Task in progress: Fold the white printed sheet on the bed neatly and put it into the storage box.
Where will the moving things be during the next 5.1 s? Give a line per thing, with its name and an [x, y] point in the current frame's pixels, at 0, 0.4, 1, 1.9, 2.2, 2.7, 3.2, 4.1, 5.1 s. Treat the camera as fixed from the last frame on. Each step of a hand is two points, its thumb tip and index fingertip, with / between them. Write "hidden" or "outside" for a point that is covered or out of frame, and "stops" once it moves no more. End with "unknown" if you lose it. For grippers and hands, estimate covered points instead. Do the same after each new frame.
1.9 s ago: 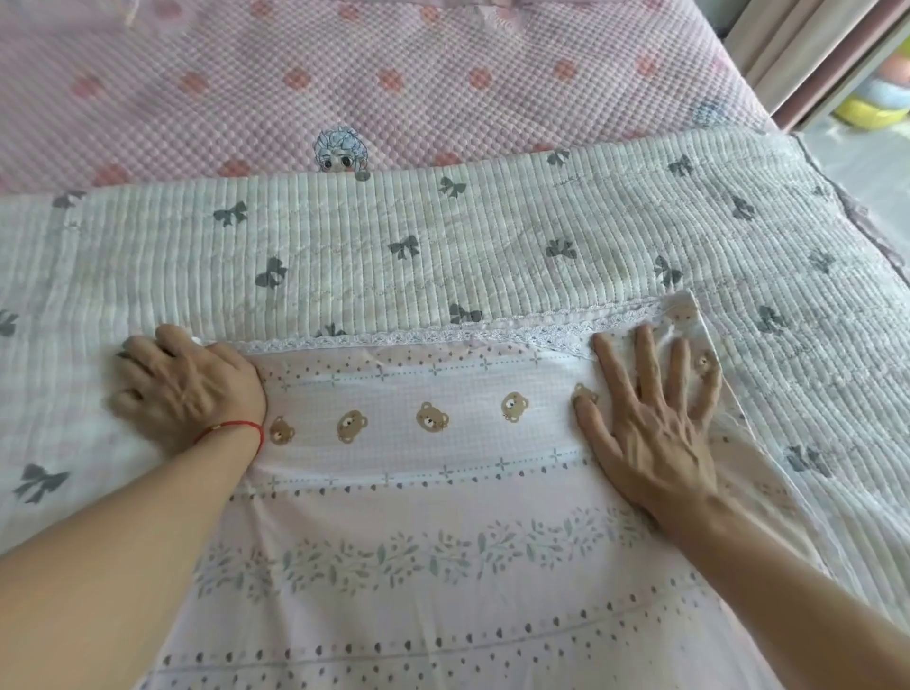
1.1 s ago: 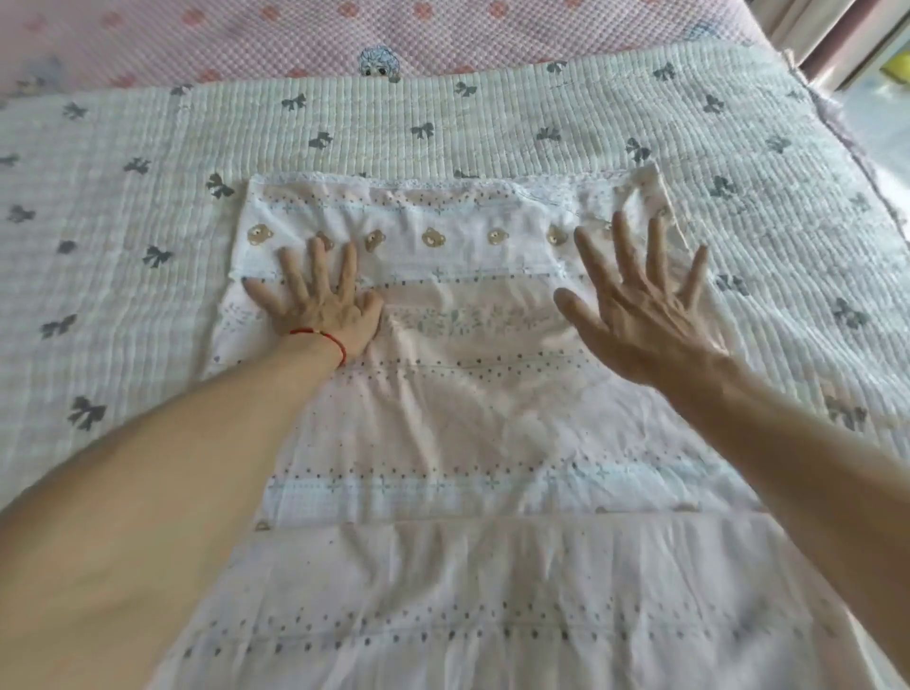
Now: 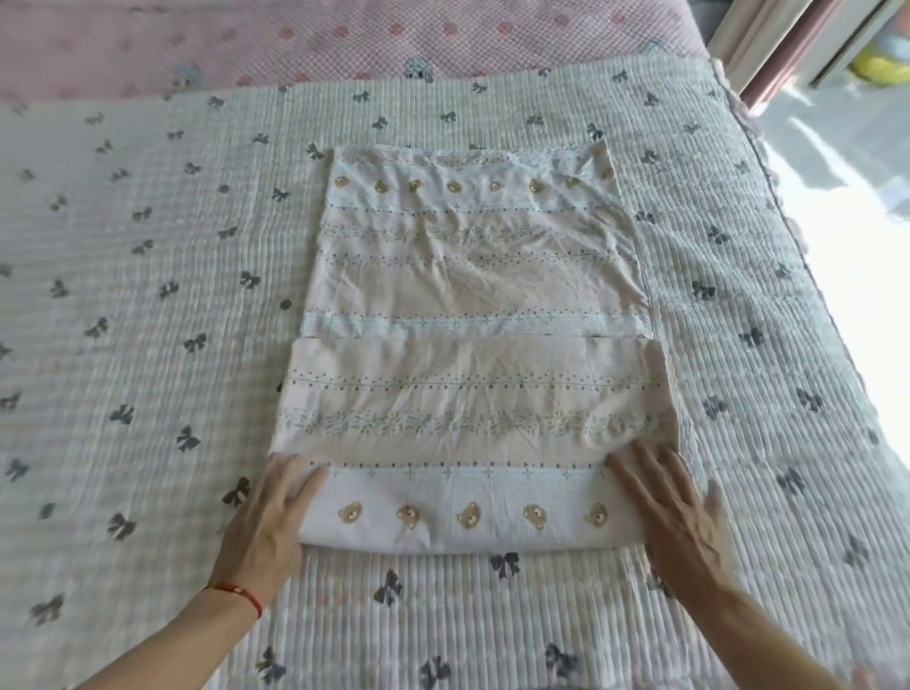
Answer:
white and pale pink bear-print sheet: [472, 341] [474, 345] [471, 356] [461, 356] [463, 349] [470, 329] [479, 316] [477, 348] [470, 356]
left hand: [256, 557]/[314, 479] [216, 517]/[276, 498] [219, 309]/[231, 317] [305, 234]/[298, 251] [311, 234]/[301, 245] [311, 264]/[314, 274] [238, 262]/[258, 277] [283, 261]/[281, 275] [321, 442]/[311, 393]
right hand: [654, 559]/[624, 463] [689, 521]/[662, 492] [727, 304]/[727, 294] [591, 217]/[598, 234] [585, 217]/[601, 224] [598, 246]/[608, 260] [693, 271]/[681, 290] [642, 253]/[642, 296] [628, 411]/[640, 361]

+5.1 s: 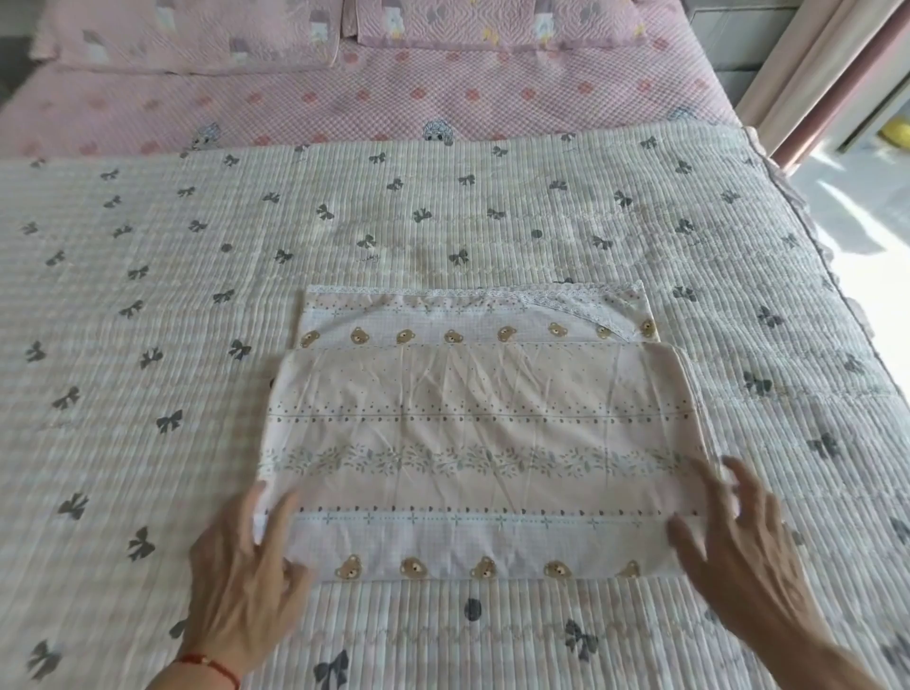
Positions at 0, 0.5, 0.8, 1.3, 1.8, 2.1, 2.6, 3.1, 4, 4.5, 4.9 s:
white and pale pink bear-print sheet: [481, 441] [481, 441] [481, 441] [480, 437] [489, 460] [487, 465] [497, 463] [476, 438] [385, 456] [409, 437] [230, 658]
left hand: [296, 561]/[290, 495] [356, 460]/[360, 409] [369, 342]/[338, 315] [335, 312]/[348, 281] [253, 407]/[297, 373] [330, 419]/[322, 401] [502, 411]/[496, 367] [427, 450]/[448, 401] [294, 408]/[291, 432] [319, 415]/[289, 422] outside
right hand: [676, 539]/[691, 477] [646, 443]/[654, 423] [572, 333]/[602, 296] [605, 298]/[613, 274] [669, 383]/[657, 362] [653, 410]/[647, 391] [660, 390]/[660, 436] [466, 277]/[490, 285] [406, 408]/[436, 363] [539, 305]/[563, 273] [312, 554]/[358, 573]

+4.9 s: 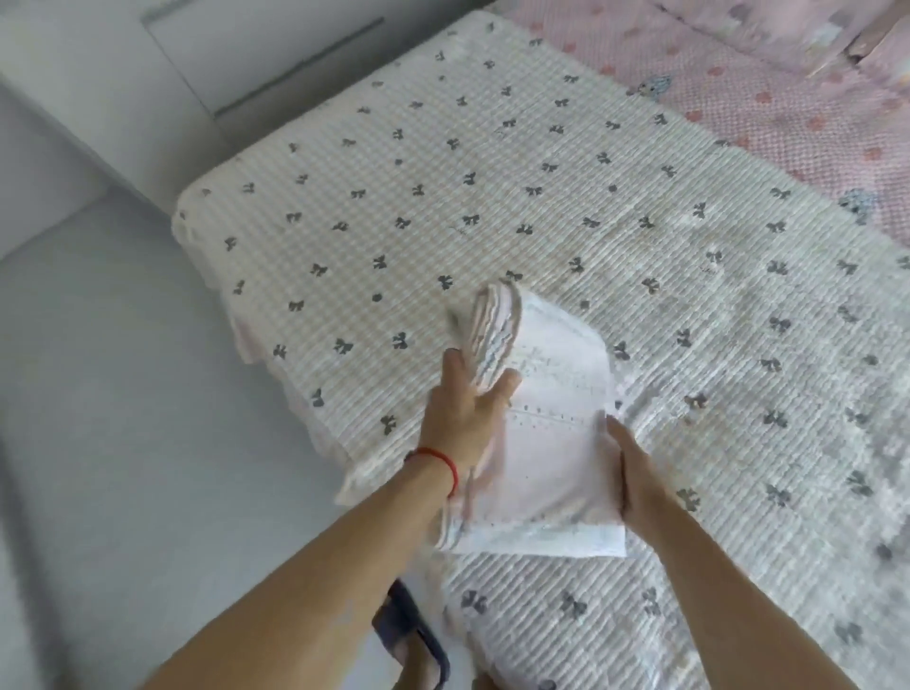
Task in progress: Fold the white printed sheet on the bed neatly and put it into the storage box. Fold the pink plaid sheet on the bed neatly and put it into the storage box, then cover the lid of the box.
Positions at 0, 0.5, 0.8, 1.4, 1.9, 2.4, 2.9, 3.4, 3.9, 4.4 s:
white and pale pink bear-print sheet: [540, 427] outside outside outside outside outside outside stops
left hand: [515, 370]/[482, 366] outside outside outside outside outside outside unknown
right hand: [599, 421]/[580, 448] outside outside outside outside outside outside unknown

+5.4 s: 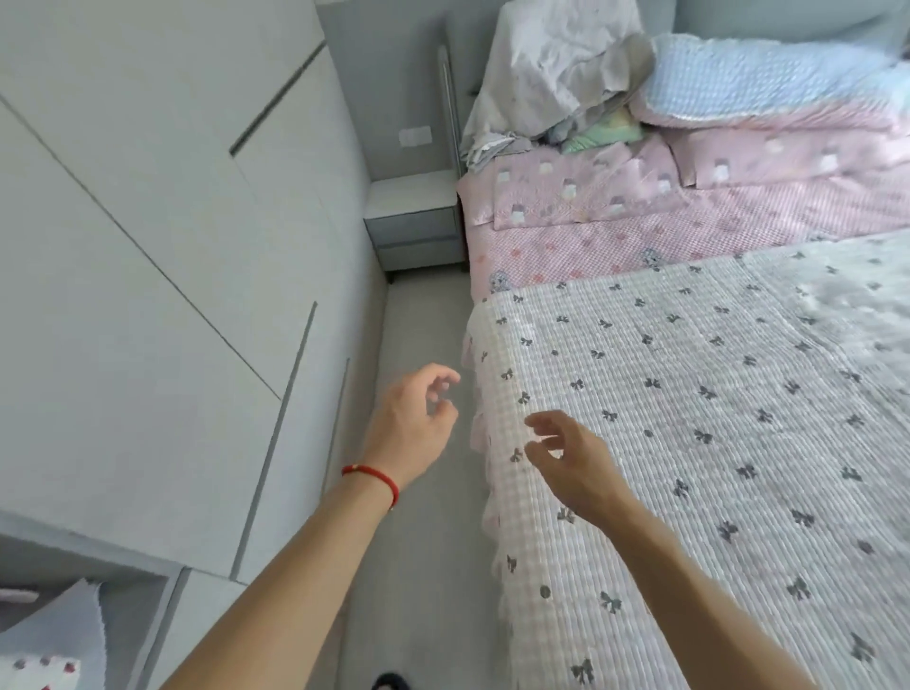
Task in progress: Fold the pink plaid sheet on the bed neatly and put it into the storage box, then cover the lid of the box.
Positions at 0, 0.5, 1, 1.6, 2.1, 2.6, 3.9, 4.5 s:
ruffled plaid sheet with gray bows: [725, 441] [725, 441] [725, 441] [642, 304] [630, 319] [665, 380] [798, 457] [798, 457]
left hand: [445, 402]/[462, 379] [401, 343]/[410, 311] [461, 282]/[466, 269] [494, 290]/[499, 288] [493, 298]/[495, 303] [535, 375]/[553, 370] outside outside
right hand: [529, 444]/[526, 423] [424, 351]/[446, 327] [482, 280]/[494, 273] [509, 269]/[521, 274] [506, 294]/[519, 300] [509, 428]/[531, 433] outside outside

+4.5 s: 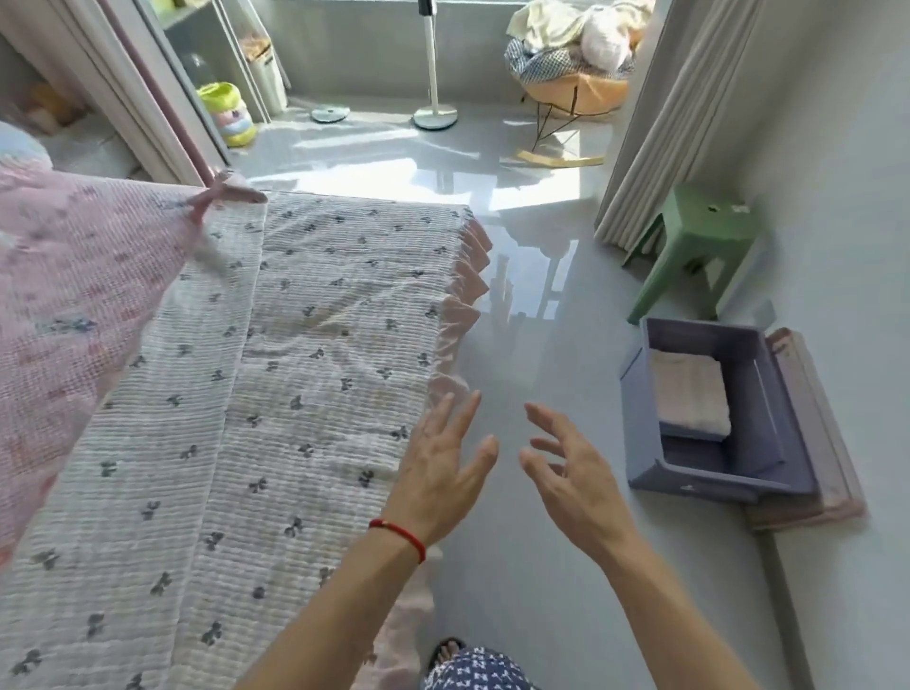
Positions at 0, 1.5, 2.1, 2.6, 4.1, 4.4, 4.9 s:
ruffled plaid sheet with gray bows: [263, 420] [263, 420] [263, 420] [263, 420] [371, 242] [370, 237] [375, 243]
left hand: [494, 436]/[478, 387] [379, 54]/[345, 54] [307, 94]/[278, 101] [274, 155]/[252, 169] [425, 230]/[435, 234] [428, 234]/[437, 235] [442, 233]/[457, 243]
right hand: [523, 449]/[526, 402] [392, 72]/[376, 74] [326, 125]/[310, 131] [271, 177]/[259, 191] [449, 196]/[448, 201] [438, 203]/[442, 208] [460, 203]/[462, 209]

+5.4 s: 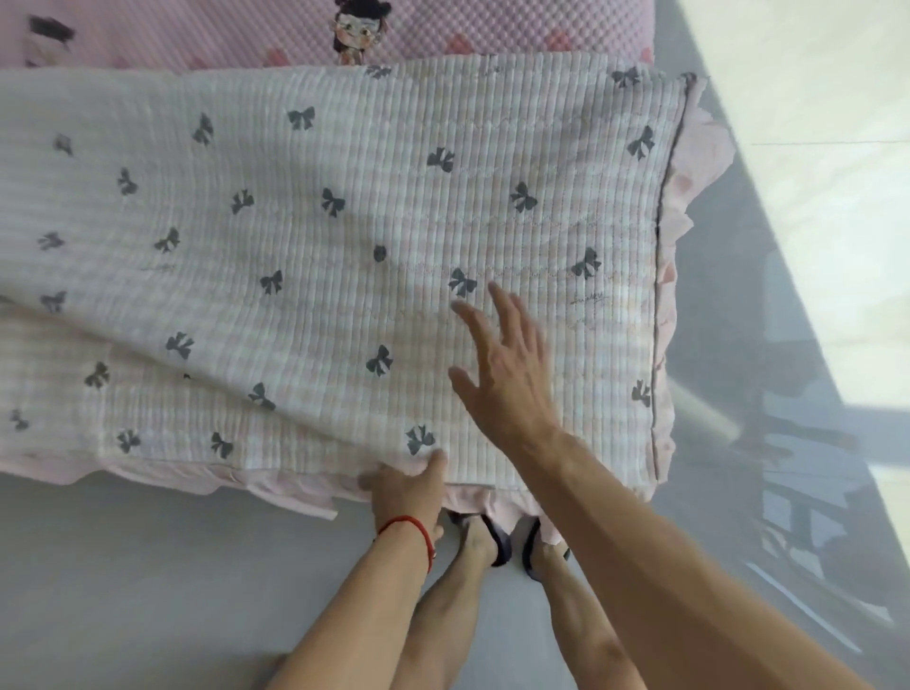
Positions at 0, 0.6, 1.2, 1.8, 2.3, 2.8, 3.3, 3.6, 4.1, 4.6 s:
ruffled plaid sheet with gray bows: [341, 277] [308, 278] [261, 295] [178, 288] [159, 280] [155, 286] [136, 292] [139, 295] [59, 272] outside
left hand: [429, 441]/[397, 472] [254, 375]/[154, 323] [217, 395]/[154, 321] [5, 268]/[14, 263] outside/[28, 196] outside [3, 415]/[5, 415] [14, 423]/[20, 432] outside outside
right hand: [459, 367]/[458, 299] [427, 374]/[408, 303] [424, 363]/[413, 323] [154, 378]/[150, 372] [133, 292]/[167, 290] [115, 296]/[200, 344] [200, 449]/[203, 454] [231, 452]/[232, 459] outside outside

